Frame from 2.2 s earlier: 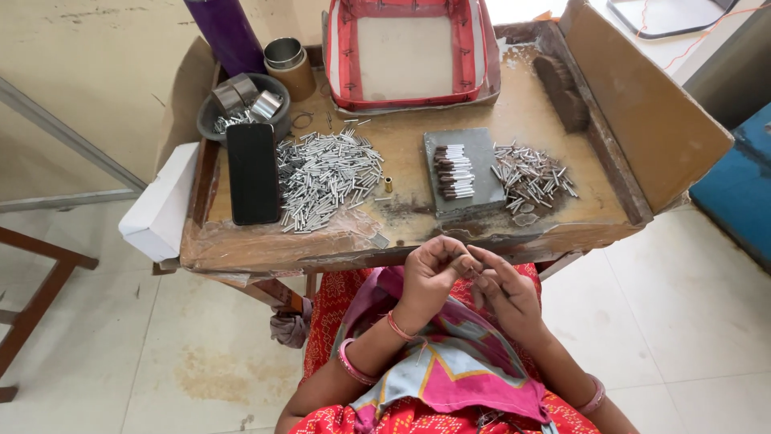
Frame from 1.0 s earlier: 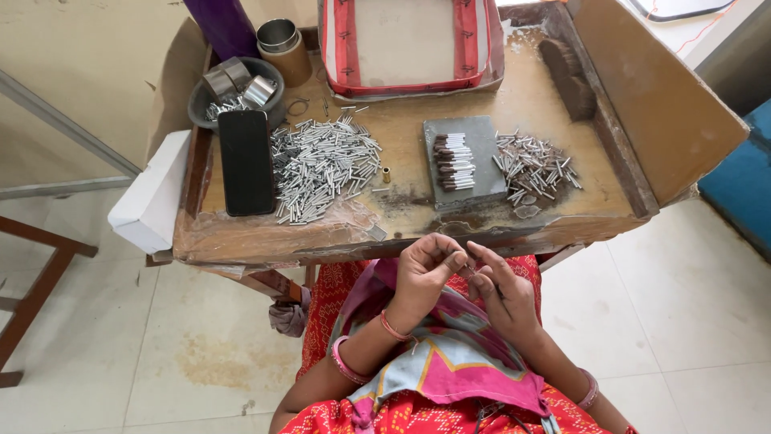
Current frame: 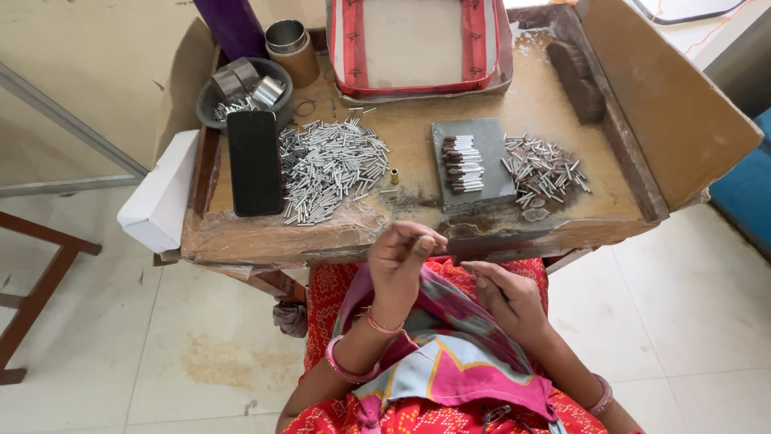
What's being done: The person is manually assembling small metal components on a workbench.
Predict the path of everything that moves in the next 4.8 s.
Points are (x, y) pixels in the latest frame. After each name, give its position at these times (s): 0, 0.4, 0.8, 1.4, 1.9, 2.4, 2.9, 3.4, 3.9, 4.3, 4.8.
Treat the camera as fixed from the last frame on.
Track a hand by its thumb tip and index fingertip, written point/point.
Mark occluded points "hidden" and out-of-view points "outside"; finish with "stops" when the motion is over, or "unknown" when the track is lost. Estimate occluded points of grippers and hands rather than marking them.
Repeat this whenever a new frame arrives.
small white tube with brown bristles: (440, 245) (477, 275) (479, 277) (477, 280) (475, 278) (476, 280) (478, 283) (477, 281) (481, 281) (486, 287) (494, 291)
left hand: (428, 237)/(429, 236) (471, 273)/(470, 266) (471, 271)/(472, 269) (471, 273)/(468, 272) (469, 267)/(471, 273) (471, 271)/(470, 271) (474, 273)/(473, 275) (473, 273)/(472, 274) (477, 273)/(475, 274) (482, 278)/(481, 279) (490, 282)/(490, 284)
right hand: (483, 281)/(470, 261) (481, 280)/(485, 277) (484, 282)/(489, 276) (481, 285)/(486, 278) (486, 295)/(486, 292) (471, 323)/(469, 303) (484, 306)/(480, 295) (478, 311)/(471, 296) (480, 315)/(473, 296) (473, 318)/(469, 305) (471, 318)/(469, 307)

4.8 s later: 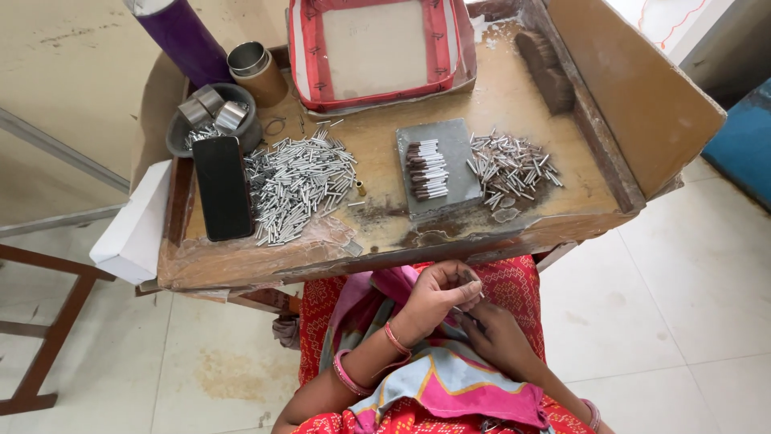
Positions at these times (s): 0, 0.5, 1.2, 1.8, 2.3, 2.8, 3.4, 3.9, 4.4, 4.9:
small white tube with brown bristles: (481, 293) (483, 294) (475, 294) (474, 294) (475, 291) (470, 282) stops
right hand: (463, 321)/(461, 310) (466, 321)/(459, 313) (477, 305)/(481, 295) (484, 302)/(483, 299) (486, 303)/(478, 304) (479, 308)/(479, 301) (479, 304)/(478, 302) (473, 309)/(474, 307) (469, 311)/(468, 306) (480, 307)/(476, 305)

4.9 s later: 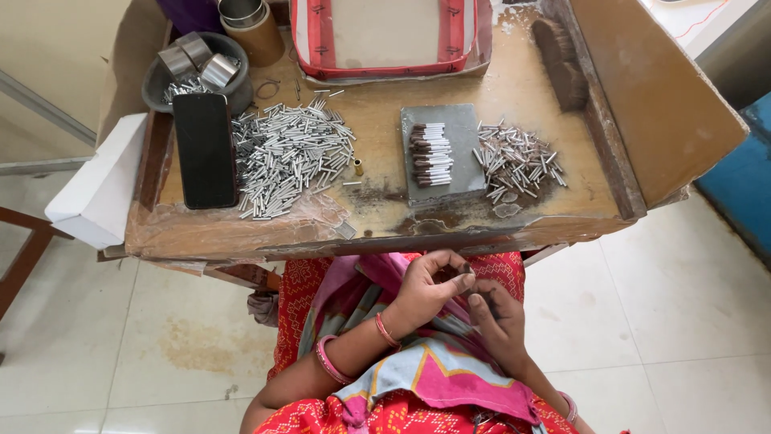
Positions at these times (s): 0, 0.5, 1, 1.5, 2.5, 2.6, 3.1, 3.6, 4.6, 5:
small white tube with brown bristles: (469, 270) (471, 280) (468, 290) (466, 234) (511, 201) (502, 202) (483, 226) (452, 268) (458, 267) (462, 270)
left hand: (471, 278)/(466, 277) (471, 286)/(464, 282) (471, 287)/(465, 285) (462, 233)/(452, 230) (511, 199)/(507, 196) (501, 193)/(499, 193) (478, 212)/(475, 212) (443, 250)/(442, 253) (459, 267)/(460, 264) (458, 266)/(462, 264)
right hand: (471, 298)/(467, 295) (473, 300)/(472, 291) (478, 304)/(473, 302) (534, 205)/(534, 195) (512, 203)/(522, 197) (514, 207)/(516, 195) (500, 249)/(496, 217) (472, 293)/(463, 267) (459, 297)/(457, 285) (456, 300)/(452, 292)

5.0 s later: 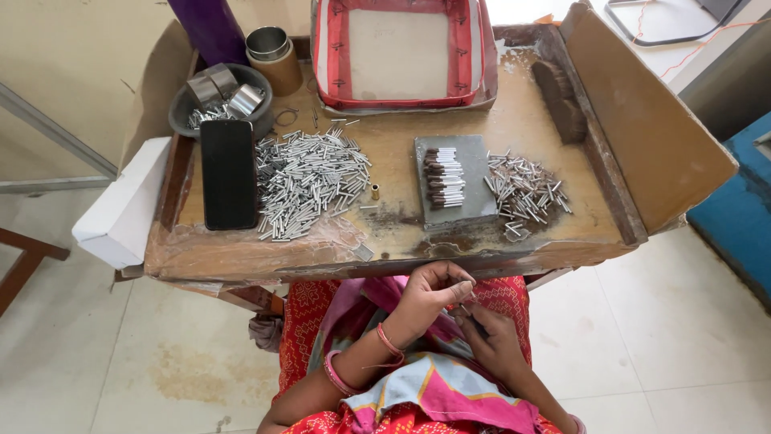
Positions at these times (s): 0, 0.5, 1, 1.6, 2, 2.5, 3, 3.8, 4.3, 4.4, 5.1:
small white tube with brown bristles: (470, 291) (481, 297) (488, 301) (489, 303) (491, 300) (483, 300) (477, 302) (478, 303) (475, 297) stops
left hand: (466, 286)/(470, 285) (476, 290)/(479, 289) (484, 294)/(485, 295) (488, 297)/(489, 296) (492, 297)/(489, 293) (482, 301)/(484, 297) (472, 297)/(470, 294) (476, 306)/(474, 301) (472, 302)/(469, 297) (472, 301)/(471, 295) (465, 288)/(463, 289)
right hand: (463, 320)/(459, 312) (465, 323)/(460, 308) (459, 329)/(454, 319) (459, 333)/(454, 325) (491, 310)/(489, 307) (486, 312)/(484, 305) (481, 311)/(487, 311) (479, 311)/(486, 310) (477, 309)/(476, 306) stops

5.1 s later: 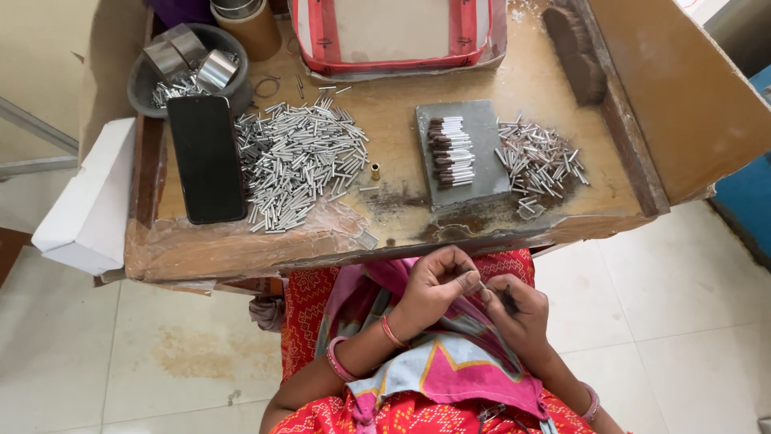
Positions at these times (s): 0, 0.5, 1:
left hand: (474, 275)/(472, 275) (482, 282)/(478, 274) (482, 292)/(480, 285)

